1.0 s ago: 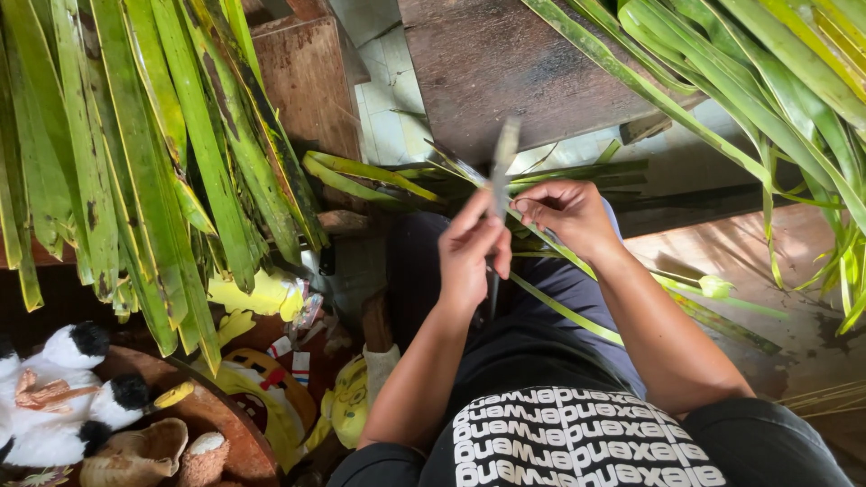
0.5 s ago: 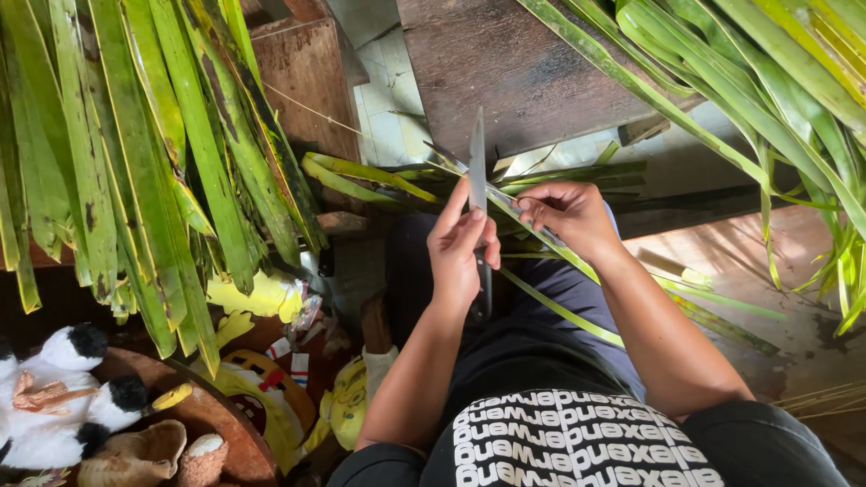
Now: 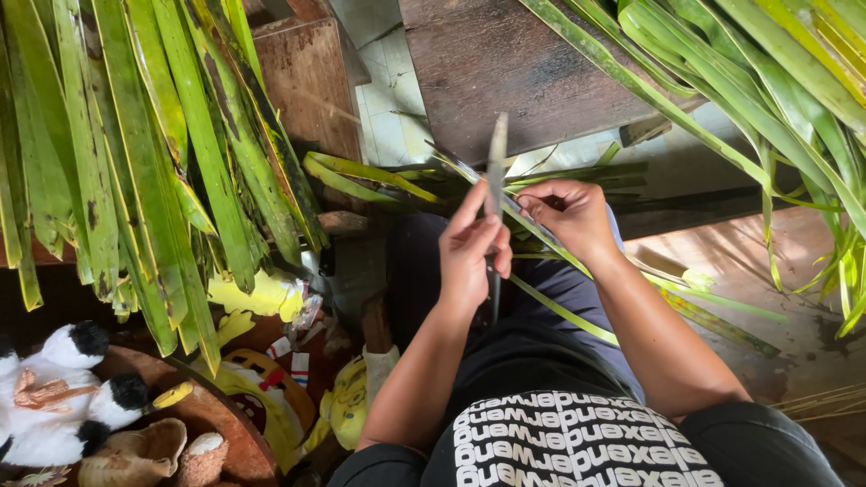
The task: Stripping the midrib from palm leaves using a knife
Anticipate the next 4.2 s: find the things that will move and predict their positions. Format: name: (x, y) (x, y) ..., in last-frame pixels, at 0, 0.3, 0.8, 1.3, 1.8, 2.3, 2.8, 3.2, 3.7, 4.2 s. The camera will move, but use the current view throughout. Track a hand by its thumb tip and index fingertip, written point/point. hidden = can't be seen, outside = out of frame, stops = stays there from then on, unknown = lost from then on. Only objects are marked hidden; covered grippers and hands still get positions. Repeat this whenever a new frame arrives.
black-handled kitchen knife: (494, 216) (482, 215) (508, 224) (475, 212) (514, 238) (511, 241) (495, 223) (477, 215) (488, 218) (490, 220)
left hand: (495, 219)/(479, 179) (483, 216)/(464, 178) (511, 225)/(498, 182) (472, 209)/(454, 176) (520, 234)/(504, 184) (514, 235)/(505, 186) (495, 223)/(483, 179) (477, 213)/(459, 172) (489, 218)/(473, 174) (491, 219)/(474, 174)

